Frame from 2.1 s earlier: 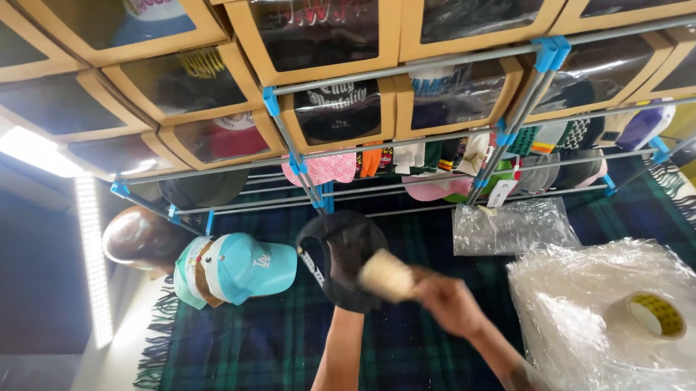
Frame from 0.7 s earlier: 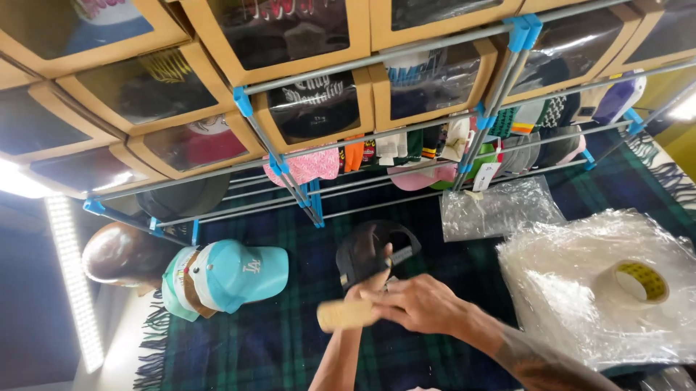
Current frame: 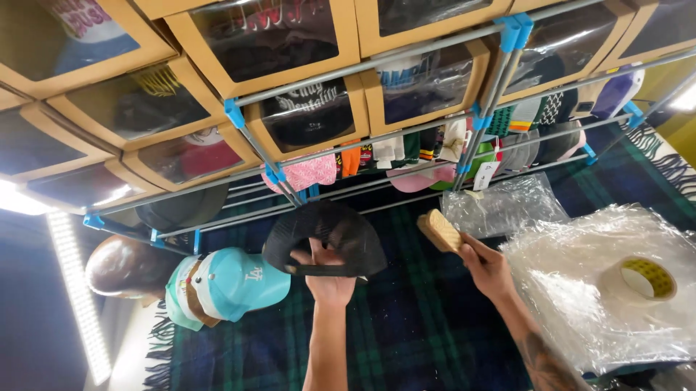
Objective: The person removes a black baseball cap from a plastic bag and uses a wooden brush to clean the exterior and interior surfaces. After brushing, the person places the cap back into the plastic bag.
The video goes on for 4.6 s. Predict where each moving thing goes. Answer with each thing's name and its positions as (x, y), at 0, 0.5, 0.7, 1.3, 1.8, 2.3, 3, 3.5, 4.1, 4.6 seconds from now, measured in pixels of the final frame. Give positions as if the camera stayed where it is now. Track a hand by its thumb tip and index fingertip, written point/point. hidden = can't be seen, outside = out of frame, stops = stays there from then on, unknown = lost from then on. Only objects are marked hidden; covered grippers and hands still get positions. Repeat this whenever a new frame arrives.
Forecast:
black baseball cap: (324, 239) (352, 267) (356, 270) (358, 260) (375, 223) (362, 217) (394, 229) (401, 247) (396, 242) (395, 249)
wooden brush: (448, 237) (379, 232) (389, 232) (440, 246) (432, 236) (407, 252) (405, 225) (404, 236) (385, 256) (401, 247)
left hand: (287, 253)/(310, 212) (305, 254)/(332, 223) (305, 258)/(332, 229) (313, 248)/(320, 251) (366, 246)/(362, 232) (372, 263)/(377, 265) (380, 276)/(385, 262) (368, 283)/(372, 269) (363, 226)/(363, 215) (378, 223)/(375, 228)
right hand: (464, 247)/(462, 234) (398, 245)/(394, 241) (412, 245)/(405, 232) (428, 289)/(436, 271) (413, 262)/(424, 269) (412, 279)/(426, 249) (416, 251)/(424, 252) (419, 251)/(434, 267) (391, 276)/(393, 266) (418, 266)/(405, 249)

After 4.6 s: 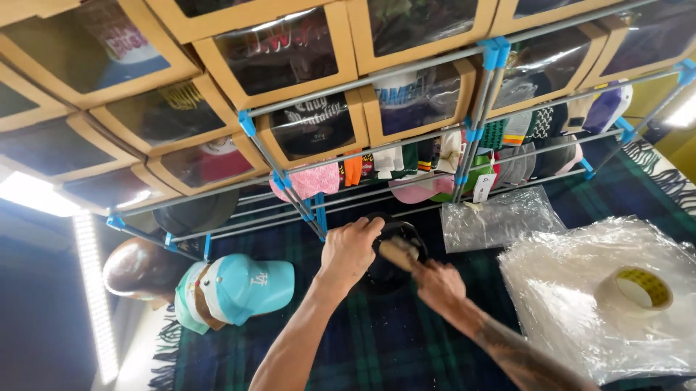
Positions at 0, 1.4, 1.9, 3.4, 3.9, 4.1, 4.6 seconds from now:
black baseball cap: (394, 256) (384, 241) (385, 241) (365, 232) (379, 264) (374, 262) (360, 265)
wooden brush: (402, 257) (391, 242) (393, 269) (404, 247) (395, 287) (411, 234) (420, 282)
left hand: (378, 231)/(374, 235) (357, 292)/(348, 262) (365, 291)/(368, 276) (390, 277)/(372, 250) (365, 272)/(361, 269) (360, 271)/(356, 267) (331, 263)/(327, 265)
right hand: (419, 276)/(406, 259) (400, 263)/(395, 272) (379, 270)/(385, 282) (396, 278)/(413, 256) (405, 308)/(411, 277) (417, 251)/(424, 230) (433, 301)/(435, 274)

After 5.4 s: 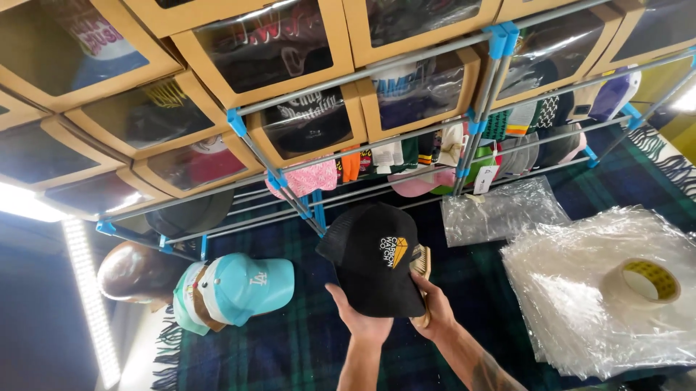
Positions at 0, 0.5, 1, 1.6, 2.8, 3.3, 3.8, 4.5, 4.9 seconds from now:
black baseball cap: (373, 258) (386, 241) (387, 235) (347, 238) (367, 250) (367, 266) (376, 275) (374, 264) (361, 263)
wooden brush: (421, 277) (419, 282) (375, 272) (404, 295) (403, 240) (394, 282) (402, 226) (381, 234) (463, 273)
left hand: (330, 283)/(371, 247) (381, 288)/(374, 276) (339, 275)/(359, 254) (303, 269)/(324, 241) (370, 290)/(368, 260) (310, 285)/(337, 261) (320, 287)/(346, 263) (351, 295)/(349, 281) (326, 293)/(341, 270)
right hand: (412, 274)/(400, 274) (420, 280)/(409, 286) (389, 295)/(387, 263) (415, 311)/(414, 280) (419, 258)/(416, 229) (405, 297)/(400, 275) (418, 239)/(415, 211) (402, 243)/(398, 219) (467, 289)/(472, 278)

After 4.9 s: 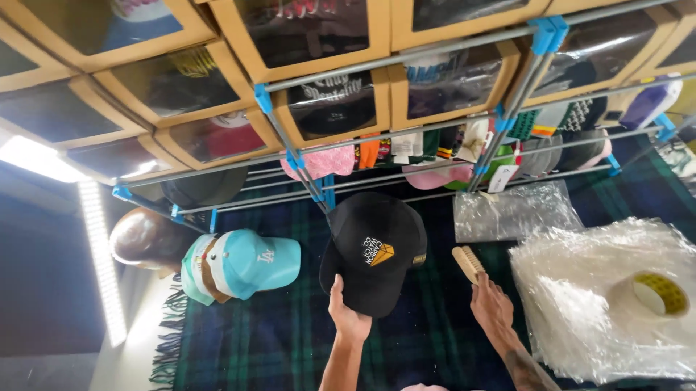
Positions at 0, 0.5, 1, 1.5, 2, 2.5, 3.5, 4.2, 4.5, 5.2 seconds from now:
black baseball cap: (373, 250) (404, 246) (393, 271) (400, 270) (403, 246) (412, 259) (403, 251) (406, 246) (380, 243) (399, 253)
wooden brush: (472, 269) (481, 282) stops
left hand: (335, 276)/(352, 255) (392, 281)/(392, 265) (380, 211)/(387, 211) (382, 235)/(401, 230) (359, 222)/(378, 224) (365, 225)/(389, 230) (369, 220)/(362, 249) (346, 255)/(369, 280) (360, 271)/(362, 254) (358, 277)/(357, 264)
right hand: (473, 286)/(479, 275) (440, 270)/(434, 264) (441, 275)/(428, 262) (441, 258)/(429, 248) (442, 260)/(431, 256) (461, 229)/(446, 235) (433, 225)/(433, 223) (420, 283)/(410, 273) (433, 283)/(430, 271) (443, 255)/(445, 248)

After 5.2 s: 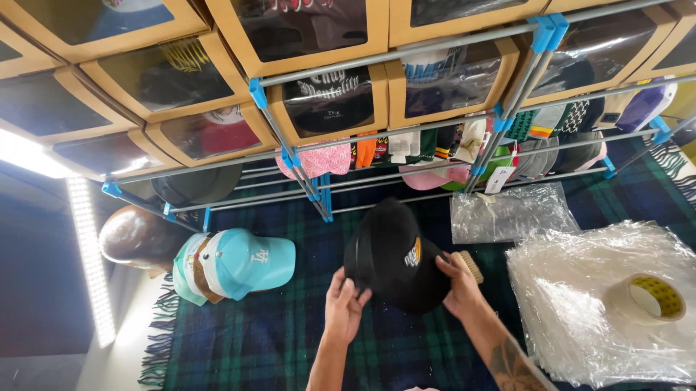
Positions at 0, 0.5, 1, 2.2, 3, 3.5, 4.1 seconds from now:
black baseball cap: (394, 256) (400, 252) (378, 280) (412, 191) hidden hidden (412, 188)
clear plastic bag: (512, 214) (512, 214) (512, 214) (512, 214) (500, 214) (453, 223) (406, 277)
left hand: (351, 281)/(351, 267) (348, 258)/(373, 257) (346, 296)/(345, 286) (394, 200)/(385, 196) (458, 224)/(439, 219) (413, 236)/(410, 234) (373, 286)/(369, 293)
right hand: (438, 259)/(439, 251) (422, 271)/(419, 261) (421, 289)/(419, 275) (442, 180)/(443, 179) (548, 208)/(558, 199) (502, 213)/(508, 219) (457, 269)/(458, 265)

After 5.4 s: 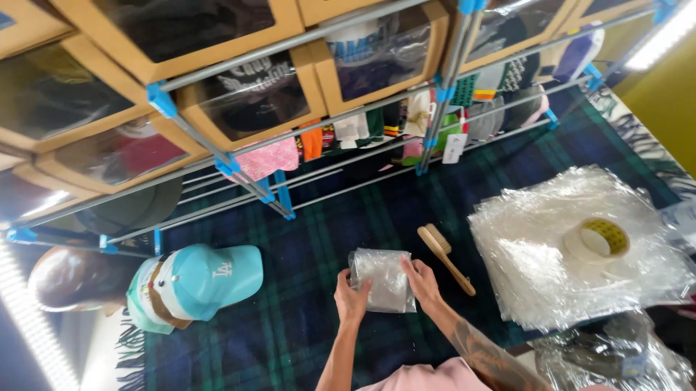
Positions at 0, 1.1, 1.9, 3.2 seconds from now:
clear plastic bag: (383, 280) (387, 279) (484, 185) (569, 238)
left hand: (369, 279)/(351, 270) (378, 276)/(352, 259) (473, 180)/(456, 176) (578, 256)/(561, 215)
right hand: (400, 258)/(406, 269) (399, 265)/(409, 247) (569, 246)/(579, 231) (565, 254)/(617, 229)

